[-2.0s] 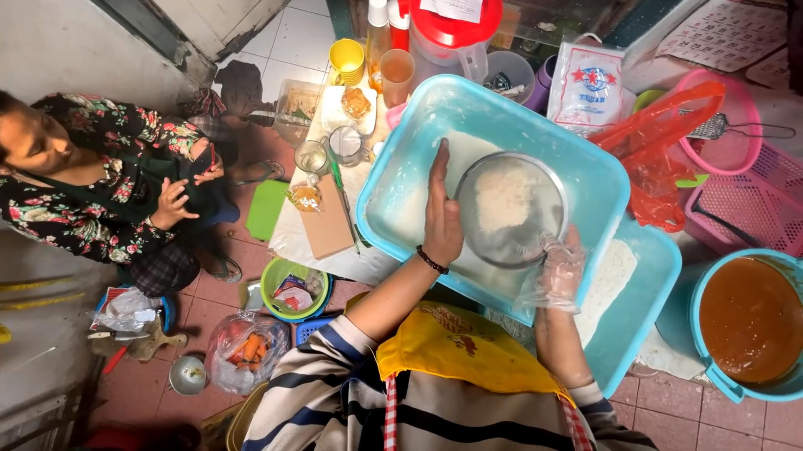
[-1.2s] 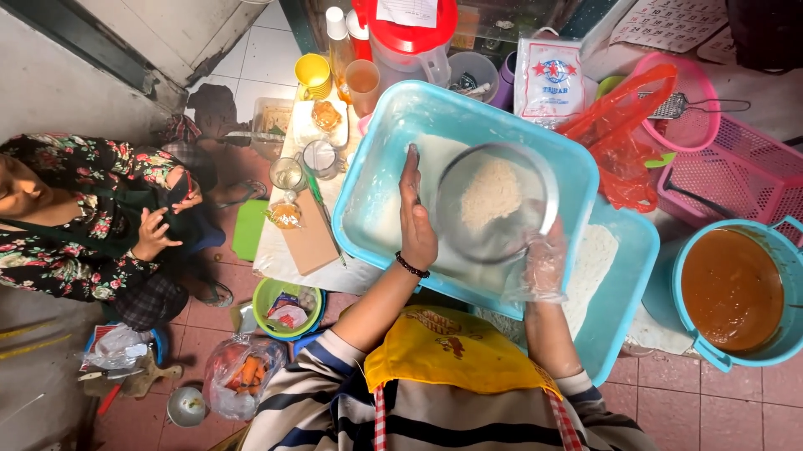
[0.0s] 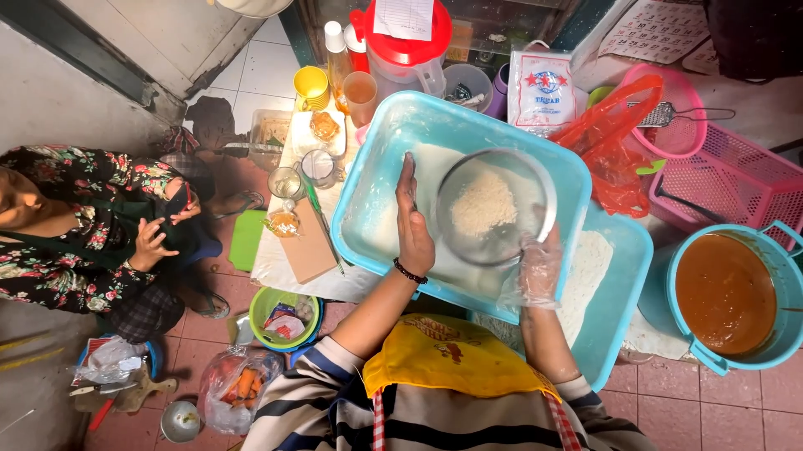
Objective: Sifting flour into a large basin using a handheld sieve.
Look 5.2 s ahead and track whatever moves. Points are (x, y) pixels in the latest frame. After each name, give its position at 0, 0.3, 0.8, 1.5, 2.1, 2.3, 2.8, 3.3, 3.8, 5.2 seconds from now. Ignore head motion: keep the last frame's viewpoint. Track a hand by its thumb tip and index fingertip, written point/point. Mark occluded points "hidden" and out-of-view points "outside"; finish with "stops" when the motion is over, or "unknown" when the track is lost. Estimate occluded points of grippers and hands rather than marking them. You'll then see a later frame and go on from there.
round metal sieve: (496, 207) (488, 210) (484, 223) (494, 214) (476, 217) (476, 216) (477, 219) (497, 205) (478, 216) (655, 175)
right hand: (516, 234)/(533, 209) (522, 232)/(542, 204) (524, 237)/(537, 213) (529, 229)/(546, 206) (535, 230)/(546, 200) (523, 233)/(534, 202) (529, 235)/(544, 202) (529, 228)/(540, 207) (522, 231)/(525, 207) (694, 202)/(700, 184)

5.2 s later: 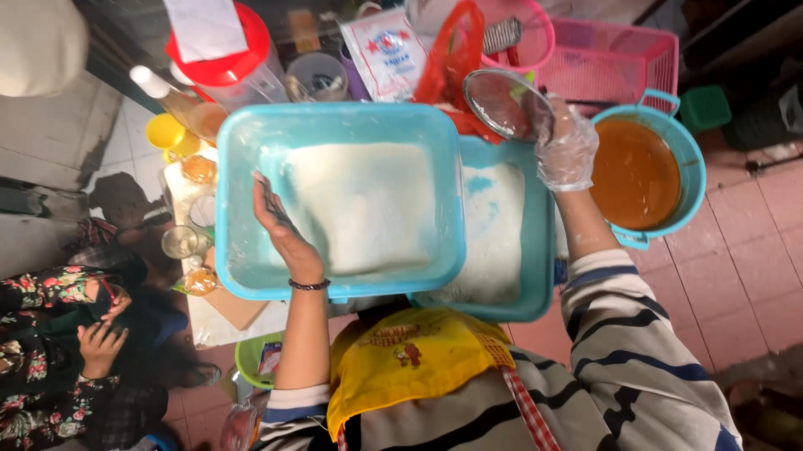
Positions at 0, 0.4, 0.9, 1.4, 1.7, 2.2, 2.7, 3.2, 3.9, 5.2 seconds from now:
round metal sieve: (507, 105) (489, 189) (493, 238) (517, 232) (538, 212) (408, 177) (384, 176) (372, 186) (365, 197) (362, 212)
left hand: (273, 229)/(257, 182) (275, 223)/(260, 182) (274, 216)/(256, 178) (272, 218)/(253, 183) (269, 219)/(248, 181) (280, 226)/(263, 176) (281, 222)/(270, 171) (280, 222)/(269, 169) (275, 226)/(267, 168) (274, 227)/(263, 172)
right hand: (548, 116)/(545, 99) (522, 192)/(522, 186) (514, 231)/(518, 230) (549, 238)/(550, 231) (564, 224)/(572, 223) (445, 195)/(442, 185) (424, 191)/(425, 170) (412, 192)/(407, 173) (402, 194)/(406, 173) (405, 201)/(402, 176)

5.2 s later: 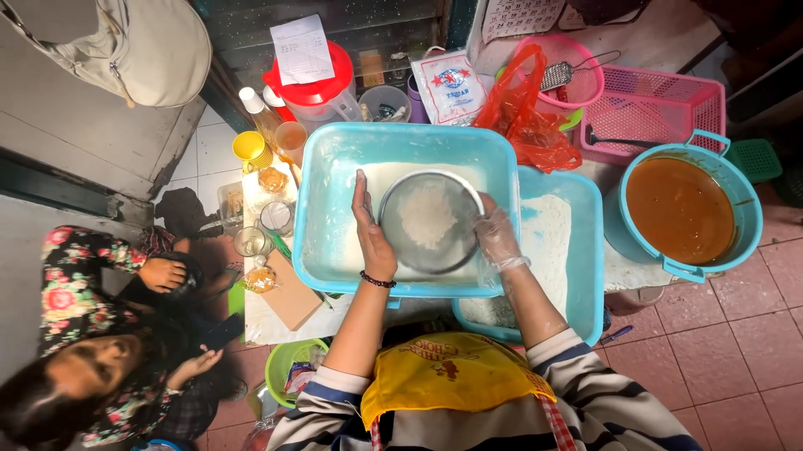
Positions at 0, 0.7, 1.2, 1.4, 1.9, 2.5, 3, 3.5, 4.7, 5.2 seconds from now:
round metal sieve: (432, 222) (434, 210) (440, 204) (442, 202) (431, 224) (430, 222) (434, 205) (431, 212) (552, 86) (537, 100)
left hand: (371, 222)/(359, 175) (368, 220)/(358, 175) (368, 219)/(356, 175) (368, 220)/(356, 175) (368, 221)/(357, 175) (366, 220)/(357, 176) (363, 219)/(353, 175) (359, 221)/(350, 176) (355, 207)/(339, 172) (359, 207)/(338, 170)
right hand: (474, 213)/(471, 191) (482, 214)/(477, 184) (479, 213)/(472, 188) (481, 215)/(473, 190) (473, 213)/(466, 189) (472, 216)/(463, 197) (472, 210)/(466, 185) (474, 215)/(463, 187) (588, 89)/(585, 98) (573, 117)/(566, 107)

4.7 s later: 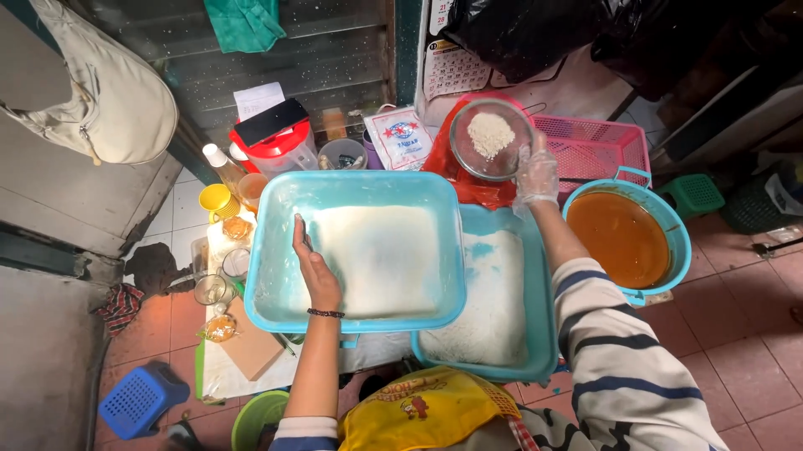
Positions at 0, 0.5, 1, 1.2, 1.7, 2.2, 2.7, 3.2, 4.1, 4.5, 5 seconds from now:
round metal sieve: (492, 139) (482, 151) (542, 286) (527, 292) (571, 332) (591, 355) (591, 352) (579, 345) (503, 279) (490, 298) (519, 297)
smaller turquoise rectangular flour basin: (486, 291) (486, 291) (486, 291) (500, 286) (532, 318) (545, 331) (551, 329) (541, 328) (495, 290) (503, 290) (503, 290)
left hand: (310, 251)/(297, 219) (313, 250)/(296, 217) (432, 360)/(427, 361) (429, 342)/(415, 331) (441, 357)/(441, 353) (465, 357)/(463, 358) (469, 356)/(469, 357) (456, 360)/(460, 367) (429, 349)/(411, 327) (448, 368)/(424, 335) (436, 370)/(449, 342)
right hand: (522, 141)/(521, 149) (514, 165)/(507, 157) (572, 290)/(576, 289) (555, 295)/(561, 294) (601, 352)/(600, 351) (620, 384)/(634, 382) (619, 375)/(635, 373) (612, 368)/(623, 365) (526, 284)/(530, 284) (518, 306)/(519, 288) (542, 299)/(550, 298)

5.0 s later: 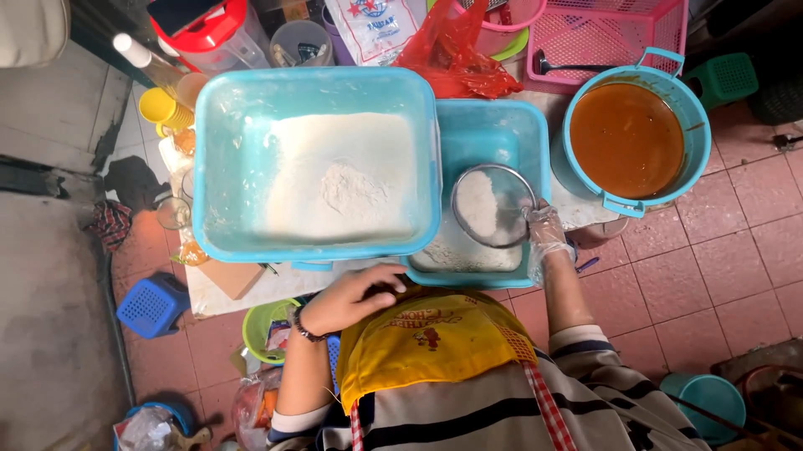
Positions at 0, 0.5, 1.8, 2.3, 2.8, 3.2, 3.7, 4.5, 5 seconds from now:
round metal sieve: (494, 205) (489, 136) (335, 180) (346, 157) (336, 157) (349, 155) (341, 170) (327, 169) (324, 204)
left hand: (389, 295)/(405, 265) (232, 209)/(221, 185) (236, 221)/(207, 179) (236, 222)/(206, 182) (234, 223)/(205, 183) (235, 222)/(210, 184) (233, 222)/(207, 185) (229, 226)/(206, 187) (217, 242)/(192, 201)
right hand: (518, 206)/(527, 205) (507, 167)/(532, 150) (372, 166)/(380, 150) (383, 156)/(387, 139) (370, 160)/(372, 140) (386, 160)/(384, 133) (379, 161)/(377, 139) (359, 167)/(355, 141) (364, 178)/(353, 152)

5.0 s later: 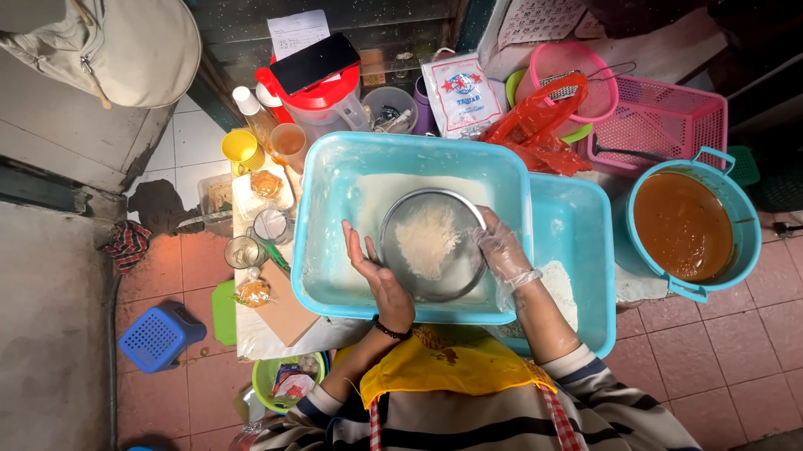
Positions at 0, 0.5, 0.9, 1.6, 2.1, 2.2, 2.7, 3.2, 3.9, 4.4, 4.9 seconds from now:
round metal sieve: (434, 244) (440, 233) (442, 230) (438, 241) (434, 248) (439, 236) (431, 252) (433, 226) (541, 124) (546, 112) (563, 142)
left hand: (383, 268)/(353, 228) (380, 270)/(350, 233) (377, 270)/(351, 234) (375, 272)/(350, 235) (372, 266)/(349, 232) (370, 265)/(347, 230) (371, 262)/(350, 226) (368, 252)/(348, 220) (363, 249)/(343, 220) (369, 250)/(345, 222) (364, 246)/(335, 219)
right hand: (477, 225)/(469, 201) (482, 226)/(473, 205) (483, 225)/(475, 202) (475, 230)/(466, 211) (482, 225)/(470, 206) (479, 225)/(468, 208) (477, 224)/(468, 206) (471, 224)/(466, 196) (574, 134)/(587, 119) (582, 106)/(579, 101) (604, 165)/(597, 157)

